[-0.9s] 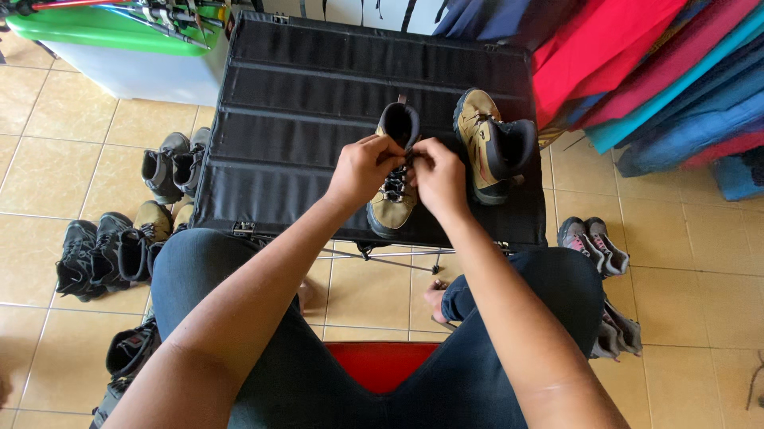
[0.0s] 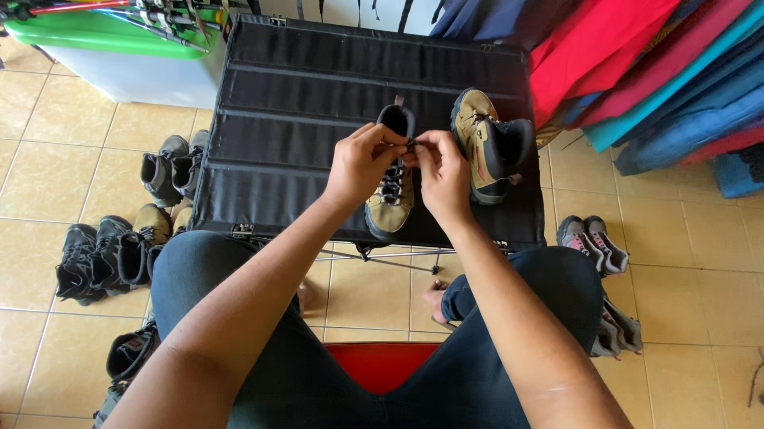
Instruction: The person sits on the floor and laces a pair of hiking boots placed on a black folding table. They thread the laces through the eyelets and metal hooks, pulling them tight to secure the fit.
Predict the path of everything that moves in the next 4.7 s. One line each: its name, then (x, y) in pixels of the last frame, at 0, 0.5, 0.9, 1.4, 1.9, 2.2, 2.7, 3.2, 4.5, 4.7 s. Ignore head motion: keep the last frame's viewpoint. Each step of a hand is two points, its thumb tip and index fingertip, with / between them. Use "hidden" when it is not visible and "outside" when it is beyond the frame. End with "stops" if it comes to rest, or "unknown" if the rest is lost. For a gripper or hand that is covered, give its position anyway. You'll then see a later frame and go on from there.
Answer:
left hand: (400, 146)/(402, 140) (395, 138)/(393, 129) (397, 132)/(393, 119) (390, 145)/(394, 130) (389, 148)/(388, 142) (389, 142)/(391, 136) (374, 144)/(371, 140) (387, 155)/(383, 144) (401, 144)/(390, 126) (399, 140)/(383, 128)
right hand: (422, 144)/(417, 138) (416, 130)/(415, 129) (409, 116)/(408, 113) (416, 133)/(406, 129) (411, 141)/(403, 138) (406, 146)/(404, 136) (438, 137)/(431, 138) (415, 149)/(414, 139) (405, 135)/(406, 124) (406, 137)/(404, 124)

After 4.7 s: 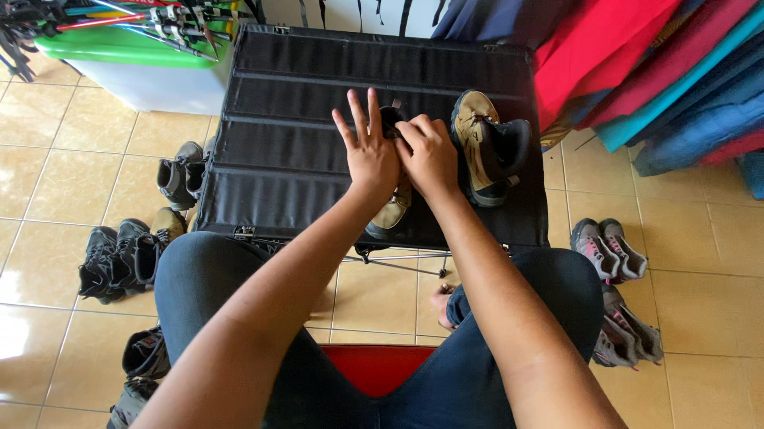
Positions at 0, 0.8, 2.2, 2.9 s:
left hand: (393, 143)/(377, 131) (390, 164)/(389, 159) (388, 132)/(387, 134) (380, 156)/(379, 138)
right hand: (399, 139)/(396, 127) (399, 141)/(402, 127) (383, 167)/(392, 156) (389, 148)/(389, 136)

